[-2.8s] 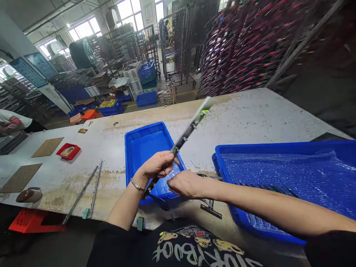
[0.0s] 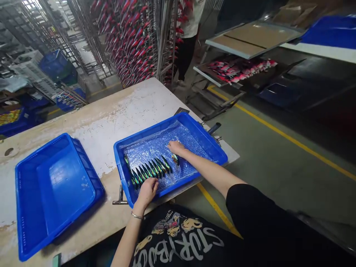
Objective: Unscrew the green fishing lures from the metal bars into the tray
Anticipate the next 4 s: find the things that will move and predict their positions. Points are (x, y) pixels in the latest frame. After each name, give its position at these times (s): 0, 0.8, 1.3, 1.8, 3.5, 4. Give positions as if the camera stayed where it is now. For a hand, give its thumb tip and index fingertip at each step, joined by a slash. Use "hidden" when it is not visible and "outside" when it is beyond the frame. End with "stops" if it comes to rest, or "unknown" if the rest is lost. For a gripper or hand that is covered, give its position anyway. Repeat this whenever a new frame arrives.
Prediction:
bunch of three green fishing lures: (175, 158) (170, 165) (173, 164) stops
left hand: (157, 183)/(159, 182) (170, 178)/(172, 177) (172, 173)/(177, 170) (172, 169)/(175, 169) (176, 173)/(176, 165) (177, 172)/(175, 162)
right hand: (168, 146)/(170, 146) (165, 158)/(168, 157) (168, 155)/(169, 153) (170, 156)/(172, 154) (169, 154)/(171, 154) (174, 161)/(172, 157)

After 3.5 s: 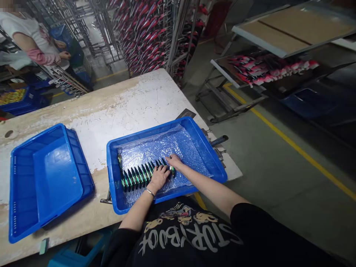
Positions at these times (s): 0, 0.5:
right hand: (165, 158)/(167, 158) (169, 167)/(167, 161)

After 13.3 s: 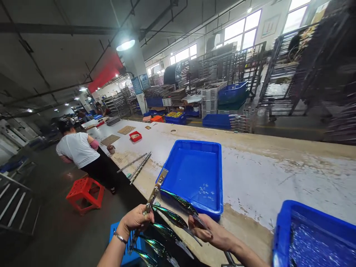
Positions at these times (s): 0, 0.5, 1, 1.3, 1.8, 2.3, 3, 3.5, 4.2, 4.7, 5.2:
metal T-handle socket wrench: (230, 260) (230, 260) (230, 260) (230, 260) (230, 260) (230, 260) (230, 260) (230, 260) (230, 260) (230, 260) (225, 246)
metal bar with five green lures: (147, 208) (142, 200) (147, 199) (148, 201) (148, 198) (145, 190) (151, 194) (145, 194) (154, 190) (144, 183) (153, 200)
left hand: (150, 216)/(152, 222) (145, 207)/(147, 212) (150, 205)/(152, 212) (151, 203)/(153, 210) (152, 200)/(154, 206) (148, 192)/(151, 198) (154, 194)/(156, 201) (147, 189)/(150, 196) (157, 179)/(157, 186) (150, 178)/(149, 185) (162, 199)/(156, 204)
right hand: (197, 236)/(196, 231) (192, 225)/(190, 222) (187, 228)/(189, 229) (188, 230)/(189, 230) (190, 233)/(189, 231) (193, 228)/(192, 227) (192, 245)/(191, 243) (195, 260)/(195, 259) (198, 248)/(196, 246) (200, 188)/(197, 186) (220, 264)/(225, 260)

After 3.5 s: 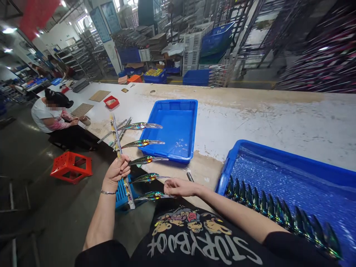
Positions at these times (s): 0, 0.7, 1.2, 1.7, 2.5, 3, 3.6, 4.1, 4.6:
metal T-handle socket wrench: (191, 179) (191, 179) (191, 179) (196, 171) (170, 170) hidden (182, 71) (151, 71) (153, 74)
metal bar with five green lures: (122, 161) (131, 155) (120, 150) (131, 164) (126, 159) (151, 134) (159, 125) (156, 119) (158, 118)
left hand: (124, 156)/(128, 161) (133, 145)/(135, 151) (126, 145)/(127, 151) (140, 161)/(135, 166) (131, 161)/(132, 165) (146, 143)/(149, 142) (154, 132)/(157, 133) (153, 125)/(153, 128) (155, 123)/(156, 126)
right hand: (168, 196)/(169, 195) (171, 187)/(170, 186) (174, 144)/(172, 143) (186, 190)/(189, 187) (179, 177)/(177, 172) (179, 133)/(176, 138) (177, 125)/(176, 118) (176, 114)/(170, 114) (173, 118)/(173, 113)

